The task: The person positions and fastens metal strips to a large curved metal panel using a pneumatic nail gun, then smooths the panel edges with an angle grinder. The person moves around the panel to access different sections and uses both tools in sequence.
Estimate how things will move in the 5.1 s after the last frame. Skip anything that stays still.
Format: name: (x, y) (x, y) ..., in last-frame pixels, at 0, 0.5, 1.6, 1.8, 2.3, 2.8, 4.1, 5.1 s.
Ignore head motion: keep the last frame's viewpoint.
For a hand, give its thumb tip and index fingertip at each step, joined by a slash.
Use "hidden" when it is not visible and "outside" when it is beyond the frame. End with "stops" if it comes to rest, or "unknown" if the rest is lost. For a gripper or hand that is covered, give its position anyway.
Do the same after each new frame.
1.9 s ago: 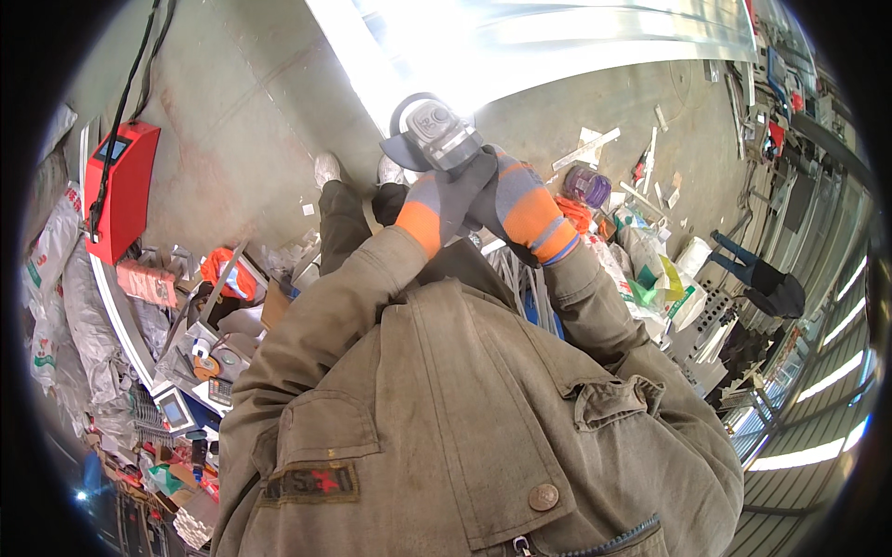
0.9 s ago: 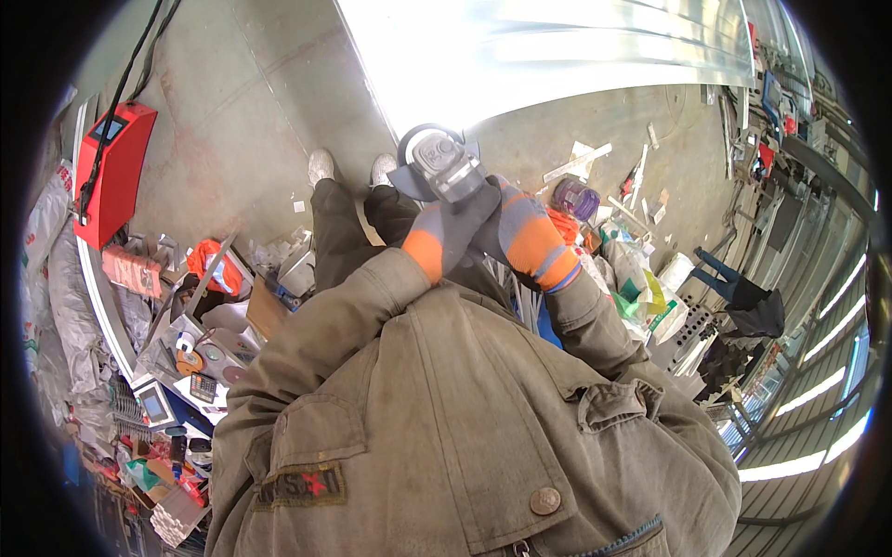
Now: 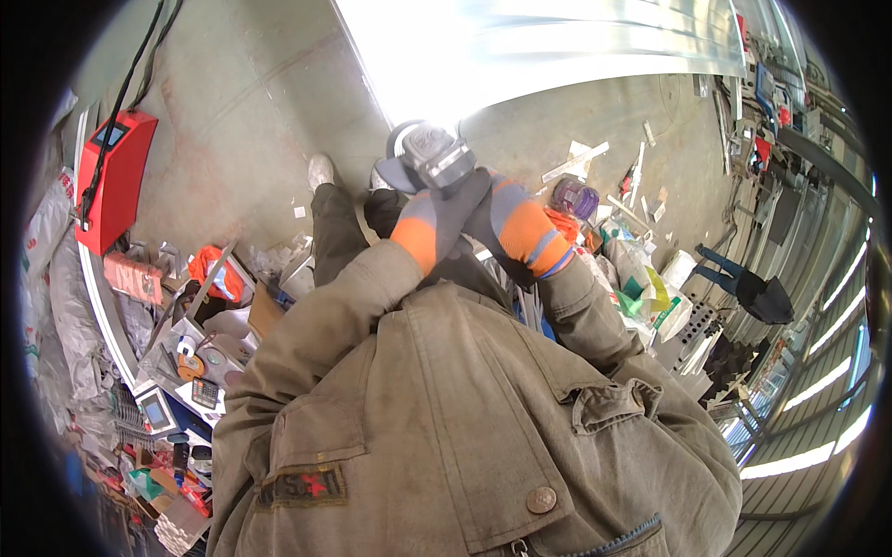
grey and black angle grinder: (449, 170) (447, 157) (421, 187) (424, 193) (446, 161) (438, 187) (422, 193) (389, 186)
left hand: (482, 183)/(483, 196) (483, 169)/(478, 179) (449, 206)/(443, 206) (460, 204)/(451, 190) (471, 203)/(472, 192) (486, 201)/(475, 194) (448, 200)/(448, 225) (414, 205)/(405, 220)
right hand: (450, 212)/(455, 196) (452, 190)/(459, 179) (428, 222)/(441, 194) (437, 224)/(447, 195) (449, 213)/(458, 187) (449, 222)/(459, 194) (437, 226)/(439, 205) (402, 225)/(403, 208)

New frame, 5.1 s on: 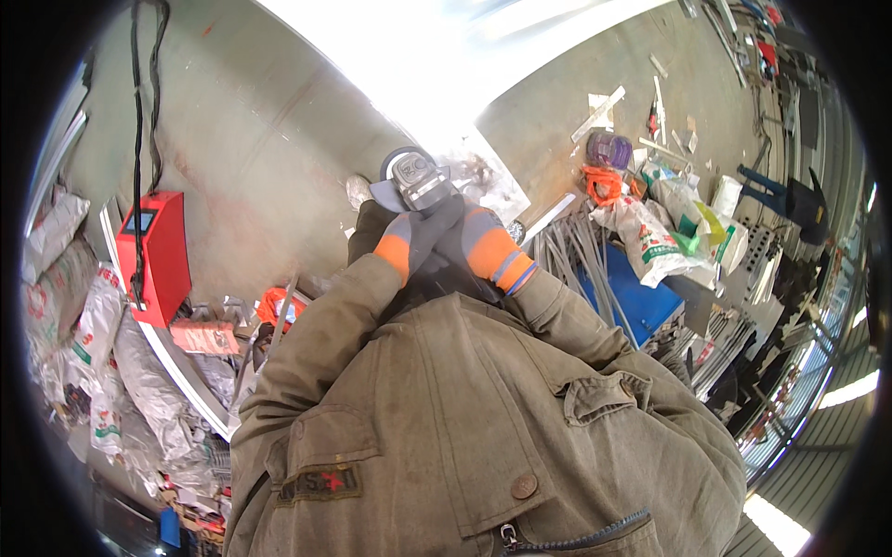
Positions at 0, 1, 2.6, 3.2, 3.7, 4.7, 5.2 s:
grey and black angle grinder: (429, 194) (434, 151) hidden hidden hidden hidden hidden
left hand: (458, 207)/(454, 221) (468, 175)/(455, 183) unknown
right hand: (452, 225)/(448, 209) (434, 192)/(444, 172) unknown

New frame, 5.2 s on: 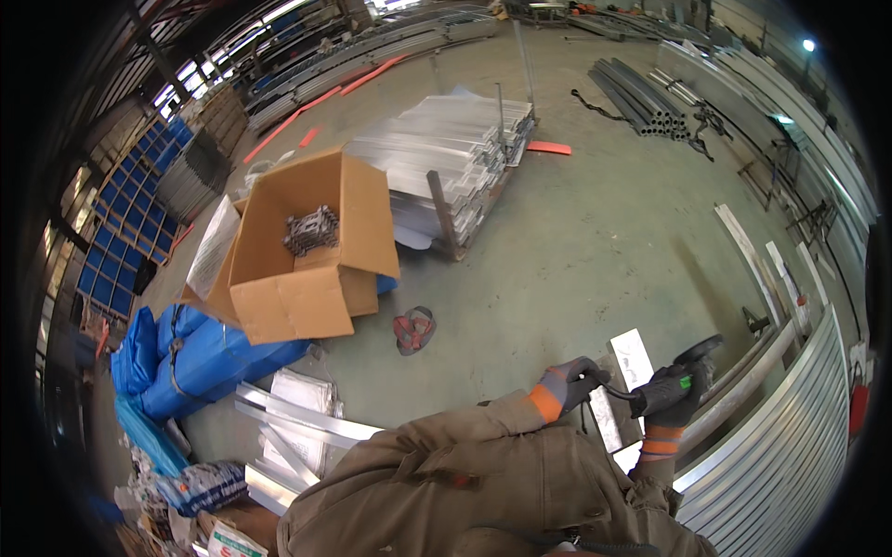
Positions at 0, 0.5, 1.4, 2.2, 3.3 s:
grey and black angle grinder: (676, 384) (671, 475) (604, 556) (583, 508) (576, 504)
left hand: (601, 383)/(598, 378) (607, 394)/(607, 388) (567, 515)/(569, 519) (576, 514)/(562, 513) (561, 502)/(564, 511)
right hand: (700, 369)/(697, 364) (691, 484)/(689, 475) outside/(615, 549) (567, 503)/(570, 510) (554, 506)/(564, 514)

